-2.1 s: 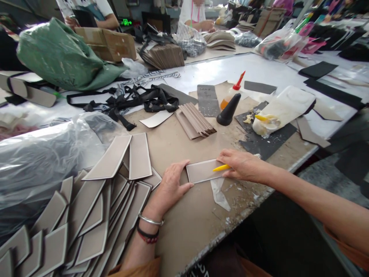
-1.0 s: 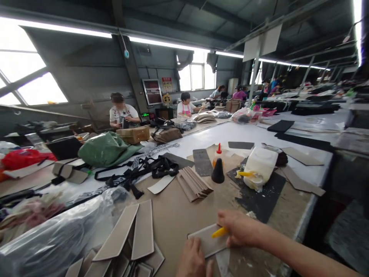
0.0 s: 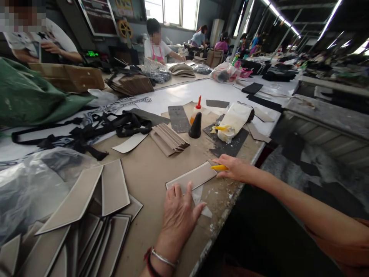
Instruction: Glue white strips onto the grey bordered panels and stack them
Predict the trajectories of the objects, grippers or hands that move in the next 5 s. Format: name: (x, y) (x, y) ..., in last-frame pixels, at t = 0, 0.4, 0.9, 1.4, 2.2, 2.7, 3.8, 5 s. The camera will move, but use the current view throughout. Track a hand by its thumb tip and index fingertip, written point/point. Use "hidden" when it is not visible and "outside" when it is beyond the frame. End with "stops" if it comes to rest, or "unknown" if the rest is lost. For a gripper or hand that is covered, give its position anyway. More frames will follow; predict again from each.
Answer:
yellow-handled glue brush: (224, 168) (219, 168) (218, 170) (218, 169) (217, 191) (217, 190) (217, 164) (188, 173)
grey bordered panel: (191, 179) (191, 179) (190, 180) (190, 178) (190, 180) (191, 179) (186, 182) (176, 190)
left hand: (202, 203)/(191, 183) (201, 203)/(190, 183) (199, 203)/(191, 184) (202, 199)/(192, 181) (198, 201)/(191, 181) (170, 182)/(166, 183) (181, 206)/(178, 200) (172, 187)/(176, 186)
right hand: (218, 174)/(212, 163) (213, 175)/(205, 164) (213, 174)/(206, 166) (213, 173)/(207, 164) (210, 184)/(202, 177) (212, 182)/(202, 177) (201, 156)/(206, 162) (172, 178)/(182, 181)

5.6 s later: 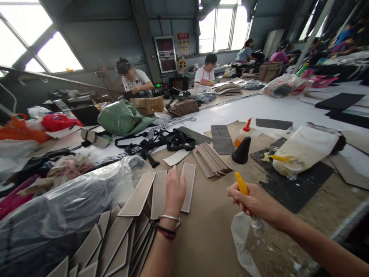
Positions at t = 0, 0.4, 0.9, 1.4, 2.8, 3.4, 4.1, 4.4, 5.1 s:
yellow-handled glue brush: (246, 195) (269, 193) (277, 205) (303, 211) (273, 207) (258, 231) (237, 245) (236, 240) (272, 218)
white-faced bordered panel: (177, 157) (177, 156) (198, 178) (235, 214) (230, 218) stops
left hand: (184, 174)/(178, 165) (172, 160)/(168, 158) unknown
right hand: (225, 190)/(231, 196) (251, 193)/(257, 202) (258, 201)/(264, 209) (296, 200)/(271, 200) (267, 205)/(264, 205) (252, 228)/(243, 221) (234, 240)/(225, 233) (232, 238)/(226, 238) (264, 217)/(259, 215)

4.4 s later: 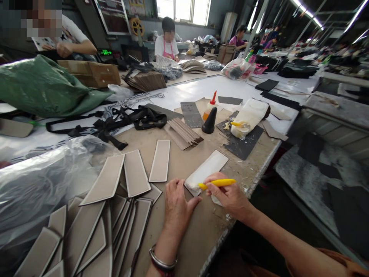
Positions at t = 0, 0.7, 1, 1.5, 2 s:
yellow-handled glue brush: (212, 185) (234, 163) (227, 170) (219, 174) (234, 157)
right hand: (209, 184)/(205, 186) (230, 164)/(226, 164) (223, 169)/(221, 173) (212, 172)/(212, 175) (231, 153)/(231, 157)

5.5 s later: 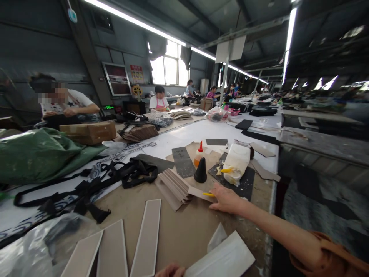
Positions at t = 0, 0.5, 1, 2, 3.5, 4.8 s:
yellow-handled glue brush: (212, 195) (227, 205) (240, 246) (224, 252) (246, 239) (254, 252)
white-faced bordered panel: hidden (219, 268) (210, 275) (207, 275) (218, 267) (218, 266)
beige insert strip: (201, 194) (208, 204) (220, 258) (209, 271) (217, 266) (218, 266)
right hand: (212, 206)/(211, 196) (222, 223)/(221, 204) (237, 270)/(227, 246) outside/(218, 261) (245, 262)/(233, 239) (246, 257)/(236, 242)

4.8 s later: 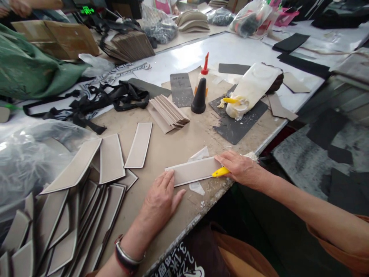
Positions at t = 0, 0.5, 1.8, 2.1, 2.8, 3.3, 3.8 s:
yellow-handled glue brush: (229, 168) (230, 168) (240, 177) (235, 161) (233, 164) (194, 164) (241, 129)
white-faced bordered panel: (194, 171) (194, 169) (193, 170) (193, 173) (187, 188) (135, 270) (98, 186)
beige insert strip: (194, 171) (194, 169) (193, 170) (193, 173) (187, 188) (135, 270) (98, 186)
left hand: (182, 190)/(177, 176) (206, 196)/(196, 168) (227, 205)/(203, 169) (225, 202)/(204, 170) (191, 186)/(184, 170) (174, 211)/(165, 220) (128, 156)/(134, 158)
right hand: (220, 170)/(215, 160) (224, 168)/(214, 159) (231, 173)/(216, 167) (229, 163)/(223, 161) (211, 168)/(221, 173) (176, 169)/(192, 172) (231, 121)/(233, 134)

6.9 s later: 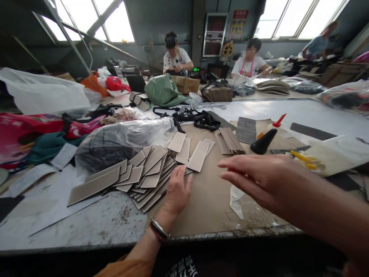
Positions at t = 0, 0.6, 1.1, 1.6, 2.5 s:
grey bordered panel: (208, 146) (208, 146) (199, 134) (192, 152) (203, 159)
white-faced bordered panel: (198, 155) (199, 158) (201, 158) (203, 160) (213, 164)
beige insert strip: (198, 155) (199, 158) (201, 158) (203, 160) (213, 164)
grey bordered panel: (177, 142) (179, 138) (190, 135) (189, 143) (209, 164)
grey bordered panel: (184, 151) (184, 151) (188, 159) (193, 169) (209, 166)
left hand: (189, 175)/(187, 165) (181, 142)/(176, 139) (195, 147)/(190, 140) (195, 154)/(194, 148) (210, 164)/(203, 156)
right hand: (223, 174)/(220, 169) (205, 150)/(209, 152) (202, 147)/(206, 149) (204, 150)/(207, 152) (207, 152)/(208, 157)

